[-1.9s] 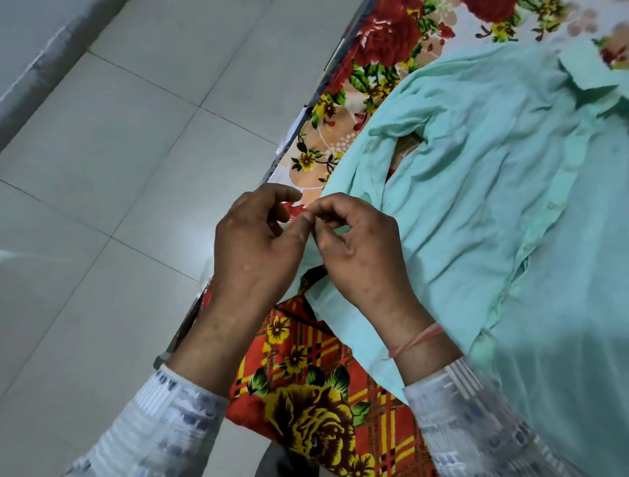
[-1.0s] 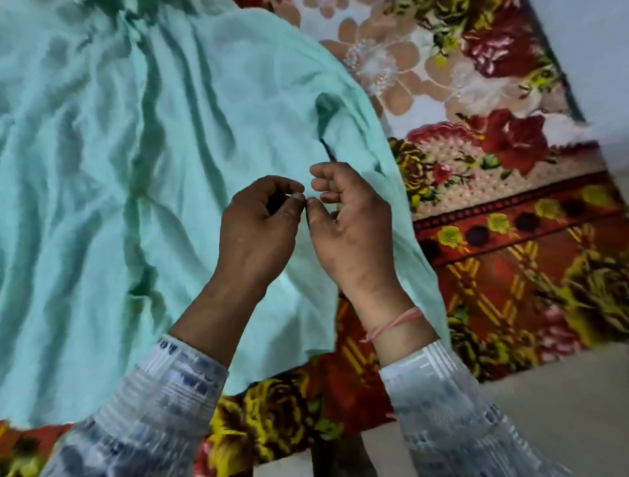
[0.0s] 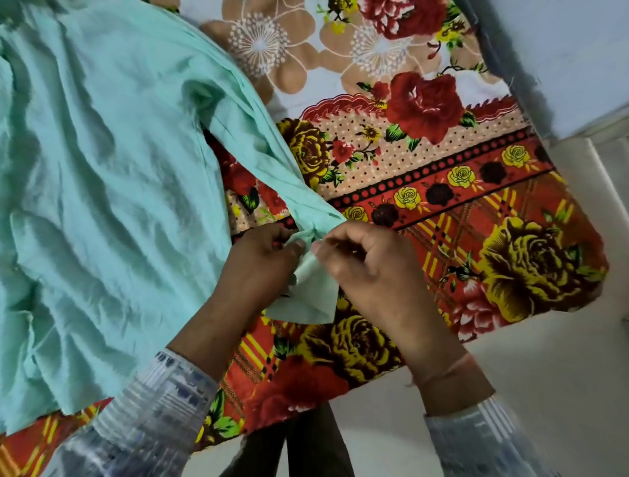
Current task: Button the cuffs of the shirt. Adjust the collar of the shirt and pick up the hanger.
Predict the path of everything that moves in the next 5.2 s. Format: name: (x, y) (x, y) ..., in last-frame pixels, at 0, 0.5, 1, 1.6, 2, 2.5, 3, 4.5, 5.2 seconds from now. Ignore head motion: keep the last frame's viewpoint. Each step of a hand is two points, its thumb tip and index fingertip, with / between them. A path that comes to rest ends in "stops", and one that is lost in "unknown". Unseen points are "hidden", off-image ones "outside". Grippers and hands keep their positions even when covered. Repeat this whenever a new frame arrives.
mint green button-up shirt: (88, 197) (40, 212) (26, 215) (28, 215) (26, 218) (29, 224) (36, 224) (36, 214) (36, 214)
left hand: (299, 240)/(304, 248) (270, 310)/(278, 244) (236, 307)/(236, 249) (236, 296)/(228, 256) (234, 299)/(233, 260) (232, 305)/(200, 253) (227, 309)/(234, 273) (201, 190)/(194, 161) outside
right hand: (318, 245)/(324, 246) (277, 278)/(287, 254) (259, 299)/(262, 283) (250, 297)/(246, 287) (250, 306)/(244, 272) (242, 291)/(250, 280) (257, 312)/(270, 271) (223, 175)/(224, 137) outside

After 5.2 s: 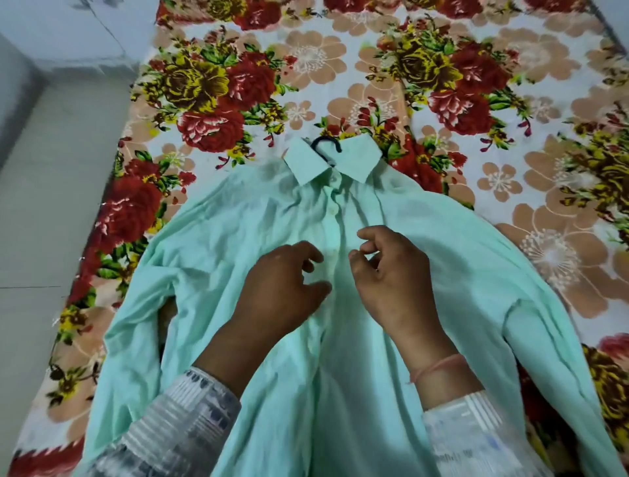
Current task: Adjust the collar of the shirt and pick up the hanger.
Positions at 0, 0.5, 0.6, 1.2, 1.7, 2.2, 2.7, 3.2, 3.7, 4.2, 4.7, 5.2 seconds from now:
mint green button-up shirt: (324, 354) (327, 335) (321, 317) (329, 310) (311, 257) hidden hidden hidden hidden hidden hidden hidden
black plastic hanger: (327, 152) (327, 152) (327, 152) (331, 185) (318, 112) hidden hidden hidden hidden hidden hidden hidden
left hand: (329, 283)/(320, 259) (318, 277)/(310, 275) (323, 206)/(310, 207) (309, 189)/(293, 163) (320, 54)/(296, 42) unknown
right hand: (355, 251)/(359, 232) (344, 227)/(346, 236) (358, 172)/(364, 175) (362, 199)/(370, 180) (382, 136)/(379, 97) unknown

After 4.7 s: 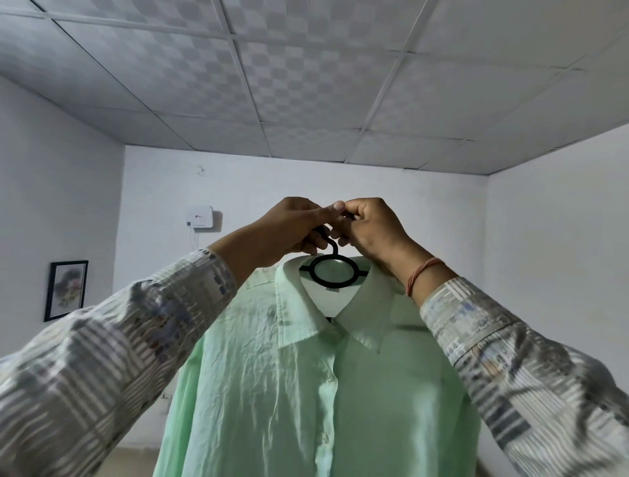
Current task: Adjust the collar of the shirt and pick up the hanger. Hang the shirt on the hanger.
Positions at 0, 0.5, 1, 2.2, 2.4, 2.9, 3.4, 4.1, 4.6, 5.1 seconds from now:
mint green button-up shirt: (324, 398) (350, 399) (355, 409) outside outside hidden hidden hidden hidden hidden
black plastic hanger: (334, 269) (352, 279) (372, 274) (395, 342) (466, 386) hidden hidden hidden hidden hidden
left hand: (342, 219)/(331, 222) (328, 292)/(332, 284) (295, 288)/(264, 290) (393, 292)/(390, 270) (469, 328)/(463, 301) unknown
right hand: (329, 218)/(329, 221) (348, 227)/(345, 232) (372, 221)/(368, 229) (411, 297)/(421, 287) (497, 360)/(507, 356) unknown

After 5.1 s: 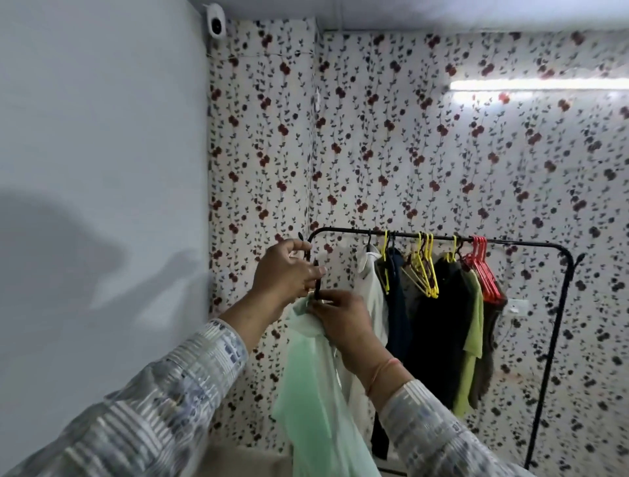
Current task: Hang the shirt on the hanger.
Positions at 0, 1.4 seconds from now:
mint green button-up shirt: (316, 408) (325, 284)
black plastic hanger: (317, 289) (340, 234)
left hand: (325, 269)/(311, 247) (323, 244)/(324, 245)
right hand: (307, 302)/(307, 297) (337, 241)/(337, 241)

